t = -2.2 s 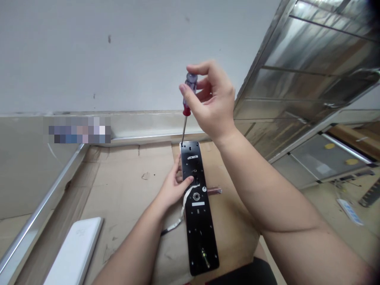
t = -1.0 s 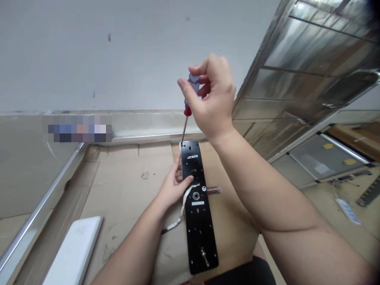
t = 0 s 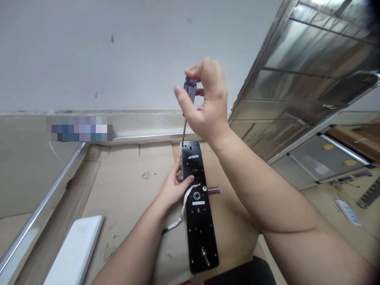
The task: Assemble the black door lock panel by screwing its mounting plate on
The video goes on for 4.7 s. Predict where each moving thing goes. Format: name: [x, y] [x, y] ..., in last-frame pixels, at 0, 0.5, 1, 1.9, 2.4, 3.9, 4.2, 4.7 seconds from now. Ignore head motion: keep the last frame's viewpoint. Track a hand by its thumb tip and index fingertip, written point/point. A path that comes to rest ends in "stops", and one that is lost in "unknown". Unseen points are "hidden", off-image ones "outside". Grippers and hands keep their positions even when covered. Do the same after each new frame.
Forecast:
purple and red handled screwdriver: [187, 110] [187, 111] [184, 111] [187, 111] [189, 113] [227, 144] stops
left hand: [194, 176]/[180, 154] [194, 176]/[180, 154] [194, 176]/[180, 154] [194, 177]/[180, 154] [194, 176]/[179, 155] [188, 162]/[189, 159] [151, 170]/[152, 168] [155, 174]/[155, 173]
right hand: [180, 85]/[186, 81] [179, 84]/[188, 82] [173, 86]/[184, 83] [182, 91]/[191, 86] [187, 90]/[192, 85] [231, 136]/[234, 131] [235, 134]/[239, 128] [236, 135]/[240, 126]

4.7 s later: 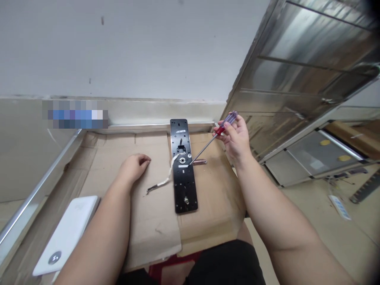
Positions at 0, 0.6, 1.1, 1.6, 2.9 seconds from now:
purple and red handled screwdriver: [219, 131] [219, 131] [219, 130] [218, 130] [201, 161]
tiny black screw: [150, 161] [167, 163] [180, 167] [179, 165] [175, 181]
left hand: [149, 162]/[150, 162] [164, 161]/[164, 161] [178, 170]/[178, 165] [179, 169]/[176, 166] [178, 173]/[172, 156]
right hand: [226, 123]/[232, 116] [227, 123]/[233, 115] [226, 124]/[234, 116] [226, 124]/[234, 116] [206, 163]/[222, 137]

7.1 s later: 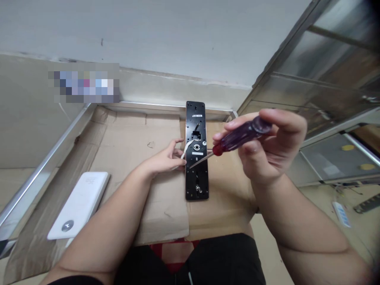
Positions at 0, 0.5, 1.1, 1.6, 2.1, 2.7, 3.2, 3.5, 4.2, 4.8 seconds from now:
purple and red handled screwdriver: [218, 150] [232, 135] [232, 135] [237, 128] [242, 121] [241, 120] [230, 131] [224, 134] [217, 139] [212, 143]
left hand: [189, 163]/[186, 141] [192, 164]/[186, 141] [192, 164]/[186, 141] [192, 162]/[185, 137] [192, 155]/[189, 155] [191, 155]/[189, 155] [192, 169]/[192, 141] stops
right hand: [246, 150]/[269, 118] [255, 132]/[274, 102] [257, 131]/[276, 102] [268, 124]/[294, 93] [279, 111]/[306, 84] [274, 111]/[300, 83] [231, 142]/[282, 95] [225, 145]/[266, 102] [218, 153]/[253, 114] [214, 157]/[249, 120]

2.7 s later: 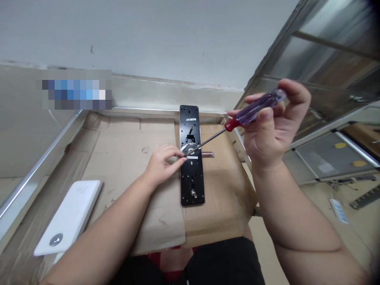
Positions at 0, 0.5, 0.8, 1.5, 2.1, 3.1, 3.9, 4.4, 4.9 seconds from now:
purple and red handled screwdriver: [231, 125] [220, 136] [214, 140] [207, 145] [201, 150] [211, 143] [205, 147] [208, 145] [202, 151]
left hand: [185, 159]/[184, 160] [187, 174]/[186, 145] [189, 173]/[186, 144] [190, 173]/[187, 144] [190, 173]/[187, 144] [189, 172]/[185, 144] [188, 167]/[185, 145] stops
right hand: [261, 116]/[284, 89] [221, 147]/[267, 101] [216, 150]/[252, 108] [209, 159]/[240, 120] [206, 163]/[234, 127] [215, 155]/[255, 116] [211, 158]/[238, 121] [213, 155]/[245, 118] [209, 163]/[236, 132]

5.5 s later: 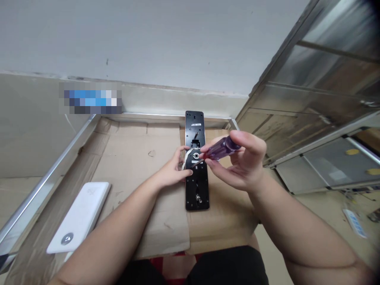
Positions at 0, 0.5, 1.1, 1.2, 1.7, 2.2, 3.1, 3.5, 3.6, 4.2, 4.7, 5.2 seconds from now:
purple and red handled screwdriver: [207, 155] [214, 151] [229, 136] [227, 138] [215, 148] [213, 150] [211, 153] [212, 153] [210, 155] [211, 155] [206, 155] [205, 156]
left hand: [193, 172]/[189, 149] [194, 172]/[189, 149] [192, 170]/[193, 168] [192, 171]/[193, 169] [191, 171]/[192, 165] stops
right hand: [211, 165]/[236, 135] [219, 162]/[256, 128] [228, 142]/[270, 102] [227, 146]/[270, 105] [217, 157]/[251, 122] [216, 160]/[248, 128] [215, 164]/[243, 131] [210, 160]/[247, 130] [213, 165]/[248, 135] [223, 151]/[241, 141] [223, 150]/[233, 146] [221, 155]/[230, 151]

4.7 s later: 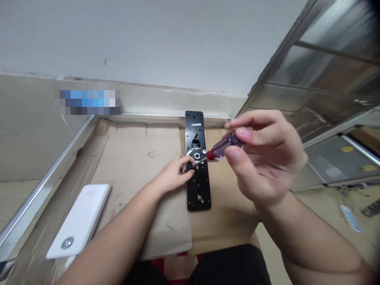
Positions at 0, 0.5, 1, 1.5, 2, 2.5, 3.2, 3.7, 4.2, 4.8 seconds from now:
left hand: [193, 172]/[196, 166] [193, 171]/[196, 166] [193, 172]/[195, 166] [193, 172]/[197, 164] [195, 171]/[190, 147] [197, 171]/[191, 152] stops
right hand: [227, 150]/[239, 146] [226, 155]/[236, 152] [227, 153]/[240, 154] [227, 152]/[233, 151] [227, 155]/[237, 149] [222, 157]/[233, 153] [216, 159]/[230, 159] [215, 159]/[226, 151] [216, 157]/[224, 156] [214, 159]/[236, 129]

